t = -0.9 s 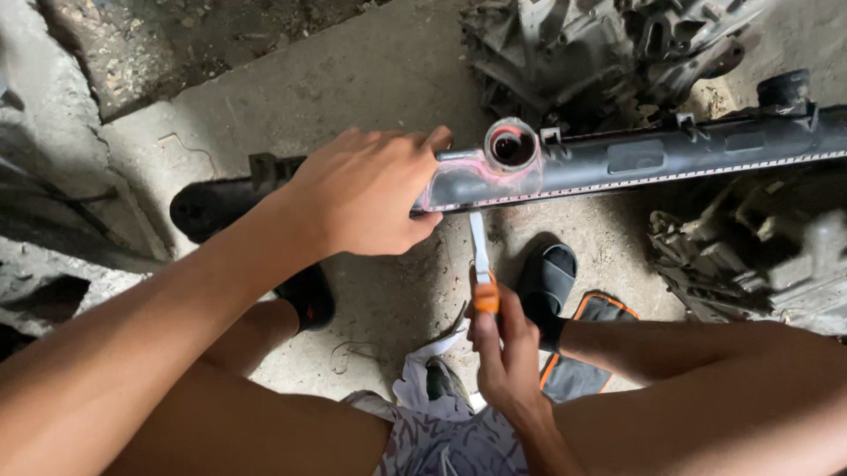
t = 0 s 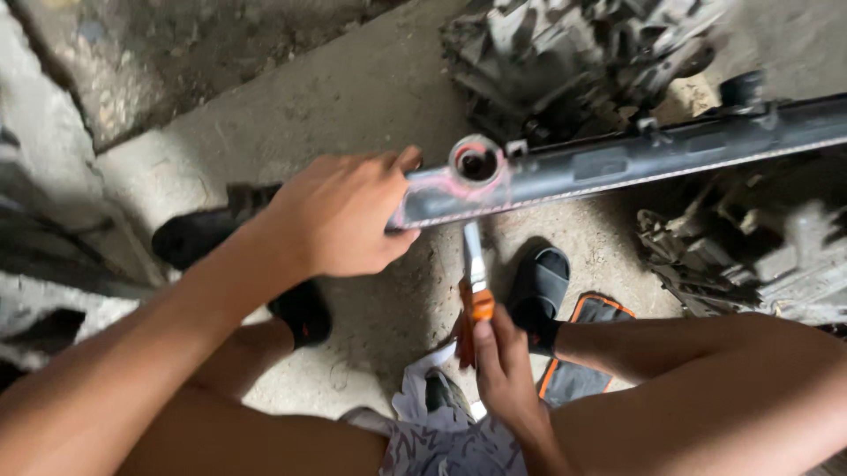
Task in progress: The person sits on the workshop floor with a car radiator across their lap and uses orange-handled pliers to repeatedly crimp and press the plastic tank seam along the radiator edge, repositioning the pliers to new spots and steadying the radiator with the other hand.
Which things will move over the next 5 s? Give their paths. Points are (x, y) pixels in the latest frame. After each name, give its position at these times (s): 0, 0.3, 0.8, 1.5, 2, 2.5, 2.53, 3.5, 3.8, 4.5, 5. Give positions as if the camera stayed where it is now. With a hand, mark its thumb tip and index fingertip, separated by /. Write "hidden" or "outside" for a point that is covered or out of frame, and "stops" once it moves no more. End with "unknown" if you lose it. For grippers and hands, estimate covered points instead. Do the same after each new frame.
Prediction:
black car radiator: (536, 176) (521, 176) (486, 176) (467, 180) (503, 172) (520, 173) stops
orange-handled pliers: (478, 299) (440, 357) (443, 373) (441, 361) (503, 306) (530, 261) (529, 262) (519, 261) (521, 261) (527, 268) (529, 265)
left hand: (407, 229)/(401, 153) (412, 229)/(390, 167) (409, 224)/(392, 164) (397, 233)/(377, 175) (439, 210)/(442, 147) (452, 211)/(454, 165) (452, 211)/(455, 166) (448, 215)/(449, 172) stops
right hand: (480, 320)/(462, 315) (435, 363)/(410, 379) (431, 348)/(402, 350) (429, 402)/(404, 341) (481, 354)/(489, 311) (500, 291)/(513, 285) (500, 291)/(512, 284) (502, 296)/(504, 274) (503, 297)/(503, 266) (508, 304)/(515, 298) (511, 283)/(519, 246)

